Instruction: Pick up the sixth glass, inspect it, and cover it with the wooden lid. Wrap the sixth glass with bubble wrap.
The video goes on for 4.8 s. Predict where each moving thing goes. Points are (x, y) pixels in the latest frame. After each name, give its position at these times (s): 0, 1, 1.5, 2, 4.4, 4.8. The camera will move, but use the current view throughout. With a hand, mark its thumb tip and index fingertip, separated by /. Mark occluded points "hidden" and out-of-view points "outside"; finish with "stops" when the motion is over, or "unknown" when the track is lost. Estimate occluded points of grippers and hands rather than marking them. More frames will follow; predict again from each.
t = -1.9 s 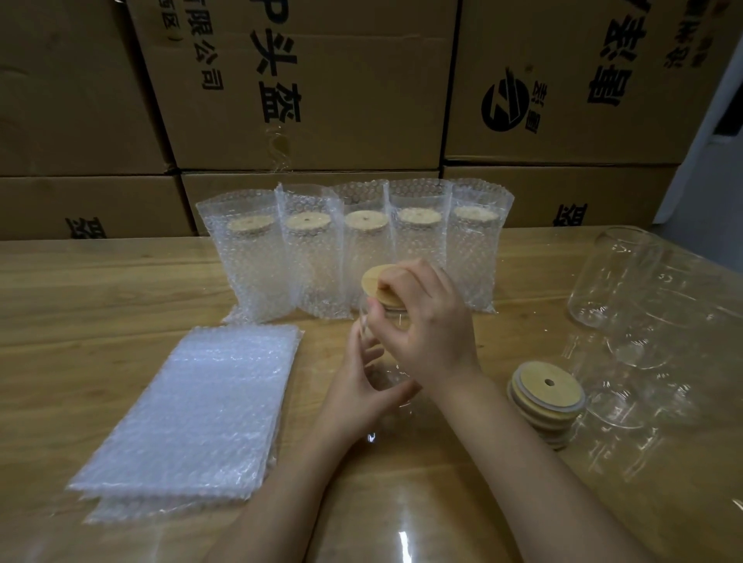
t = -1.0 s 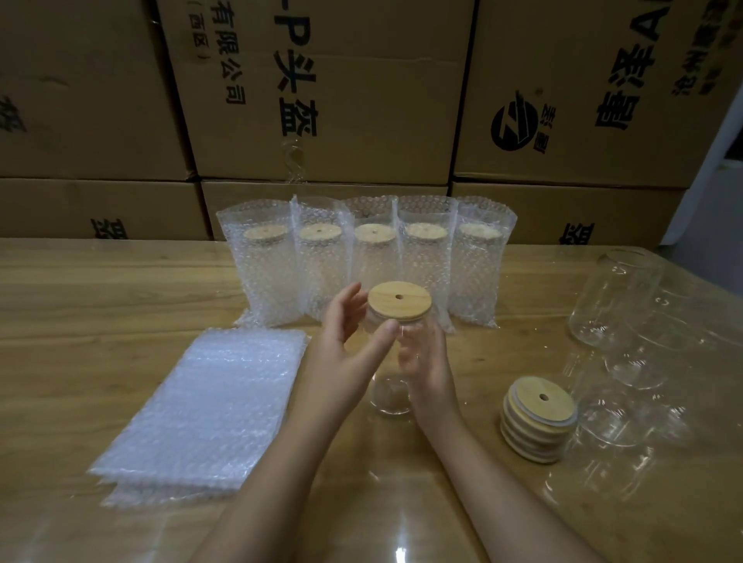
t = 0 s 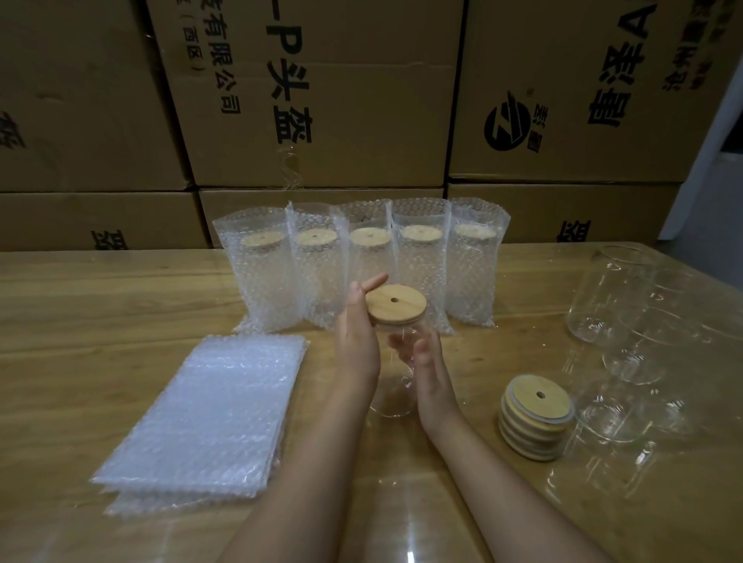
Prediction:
bubble wrap bag: (212, 413) (205, 408) (254, 344) (294, 296) hidden (307, 254)
left hand: (354, 283)/(392, 278) (270, 384)/(270, 377) (296, 308)/(286, 311) (278, 279)/(296, 291) unknown
right hand: (417, 339)/(401, 318) (417, 333)/(391, 345) (436, 306)/(415, 307) (355, 300)/(345, 291) unknown

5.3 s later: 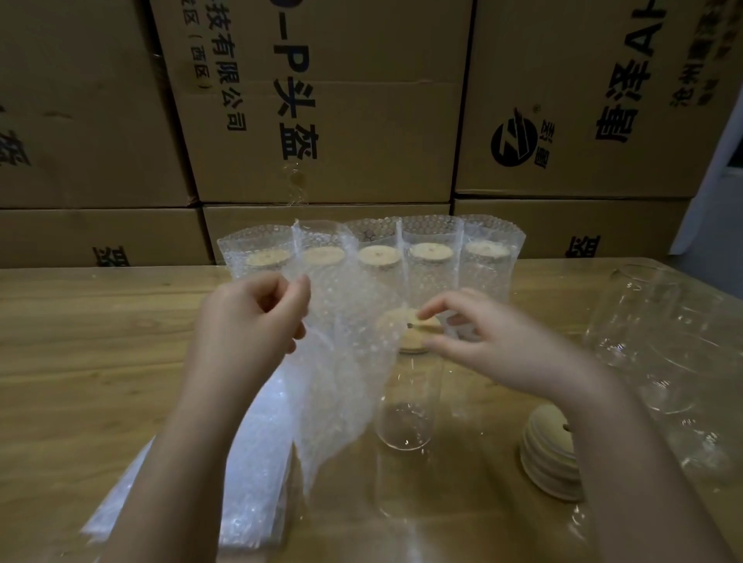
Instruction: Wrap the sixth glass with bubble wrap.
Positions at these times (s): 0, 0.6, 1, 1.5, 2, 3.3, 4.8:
clear drinking glass: (410, 392) (447, 332) (425, 239) (399, 288) (387, 355) (367, 386) (378, 390)
round wooden lid: (411, 330) (469, 282) (531, 216) (470, 243) (405, 296) (364, 331) (379, 330)
bubble wrap bag: (339, 366) (343, 370) (347, 375) (361, 370) (372, 396) (364, 400) (376, 378)
left hand: (304, 274)/(305, 318) (312, 280)/(311, 320) (323, 282)/(317, 326) (337, 286)/(332, 329) (353, 299)/(346, 332) (348, 344)/(323, 374) (331, 327)/(323, 333)
right hand: (416, 342)/(410, 324) (433, 320)/(462, 285) (532, 213)/(515, 209) (435, 283)/(469, 238) (377, 344)/(404, 296) (383, 302)/(378, 328) (431, 305)/(427, 309)

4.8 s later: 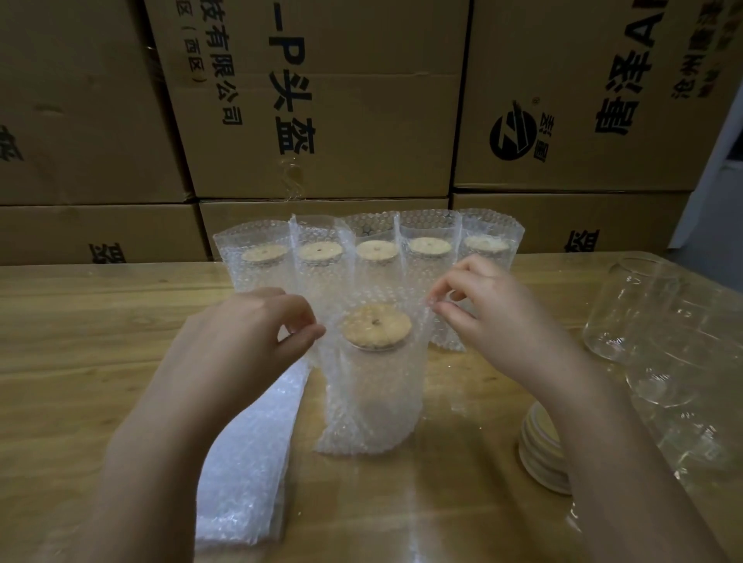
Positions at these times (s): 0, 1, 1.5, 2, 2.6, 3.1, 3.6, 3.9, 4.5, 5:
clear drinking glass: (376, 385) (381, 378) (395, 382) (397, 390) (403, 378) (482, 325) (506, 323) (508, 322) (506, 319) (503, 318)
round wooden lid: (376, 325) (381, 313) (397, 320) (401, 332) (406, 321) (493, 278) (516, 274) (518, 276) (515, 271) (511, 270)
bubble wrap bag: (374, 374) (381, 366) (393, 368) (394, 375) (395, 367) (480, 316) (503, 309) stops
left hand: (327, 322)/(320, 328) (318, 298)/(314, 303) (335, 310)/(336, 305) (351, 340)/(341, 279) (373, 358)/(367, 355) (379, 386)/(386, 382) (390, 394)/(397, 391) stops
right hand: (429, 299)/(425, 303) (456, 282)/(443, 287) (457, 297)/(452, 300) (443, 348)/(436, 268) (399, 373)/(397, 303) (461, 302)/(502, 269) (487, 292)/(536, 269) (492, 294)/(543, 272) (494, 292)/(542, 266) (489, 310)/(522, 310)

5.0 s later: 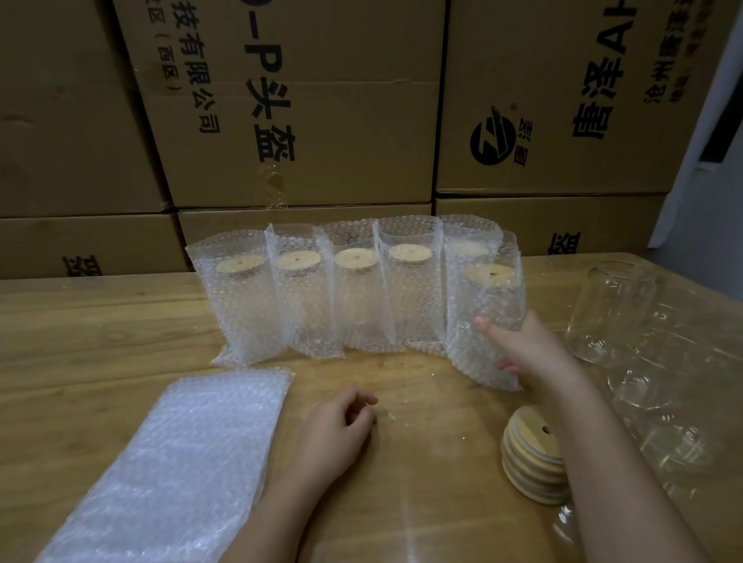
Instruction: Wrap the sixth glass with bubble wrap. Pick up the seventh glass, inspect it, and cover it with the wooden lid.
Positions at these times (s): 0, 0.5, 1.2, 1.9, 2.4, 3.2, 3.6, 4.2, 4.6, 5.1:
clear drinking glass: hidden hidden hidden (371, 420) (385, 410) (382, 404) (373, 395) (376, 402) (377, 397) (385, 410)
left hand: (372, 407)/(380, 405) (367, 410)/(378, 407) (364, 419)/(374, 421) (301, 390)/(338, 386) (324, 386)/(337, 381) (314, 383)/(326, 378) (334, 385)/(318, 357) (314, 377)/(333, 369) (331, 382)/(322, 360) (337, 395)/(338, 366)
right hand: (470, 317)/(504, 316) (498, 309)/(521, 306) (600, 356)/(570, 357) (406, 374)/(400, 358) (423, 397)/(427, 357) (435, 379)/(418, 386) (428, 385)/(422, 368) (432, 383)/(427, 347) (429, 376)/(424, 356) (435, 379)/(437, 345)

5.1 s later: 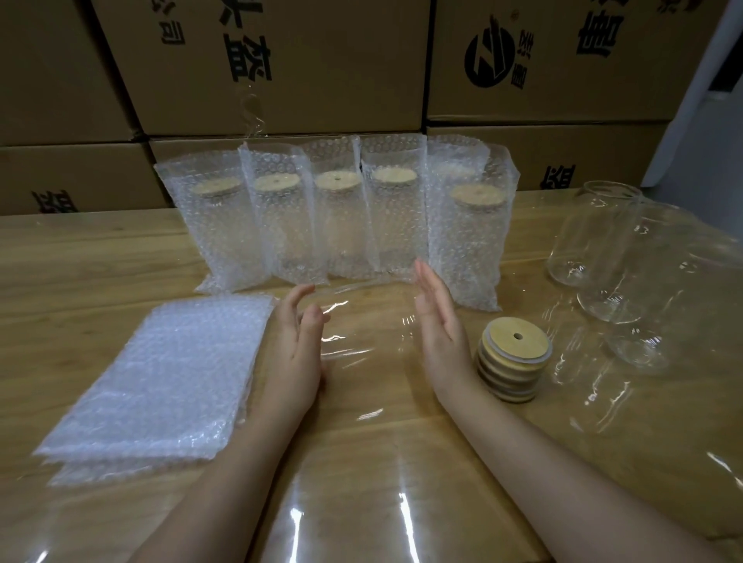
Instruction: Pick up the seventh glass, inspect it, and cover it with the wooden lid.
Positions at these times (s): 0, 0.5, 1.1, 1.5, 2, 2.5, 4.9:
clear drinking glass: (363, 322) (347, 327) (360, 325) (365, 319) (356, 324) (388, 318) (354, 341)
left hand: (314, 303)/(317, 280) (284, 293)/(315, 293) (331, 318)/(310, 277) (325, 311)/(312, 281) (295, 295)/(307, 281) (384, 331)/(361, 285) (319, 307)/(330, 291)
right hand: (413, 293)/(417, 262) (383, 338)/(389, 271) (427, 285)/(399, 287) (426, 290)/(411, 268) (403, 314)/(400, 277) (435, 278)/(438, 264) (356, 323)/(360, 288)

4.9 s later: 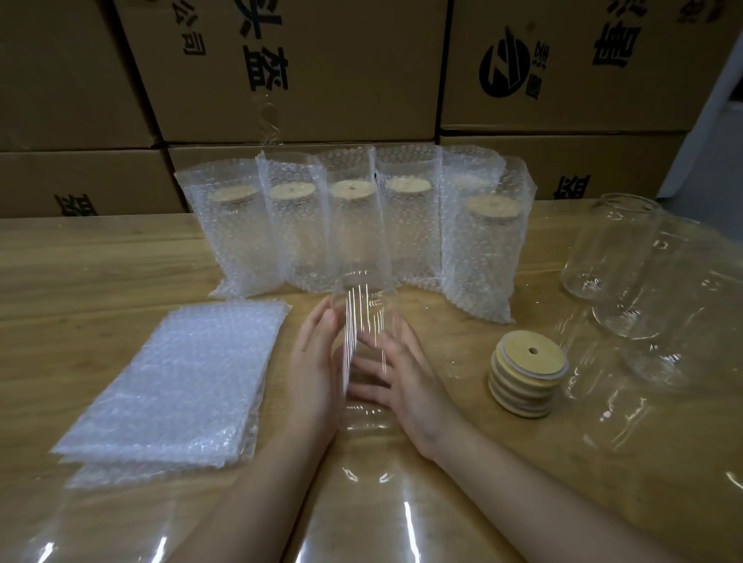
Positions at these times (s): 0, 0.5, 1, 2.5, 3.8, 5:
clear drinking glass: (367, 351) (384, 354) (401, 358) (384, 314) (382, 333) (373, 318)

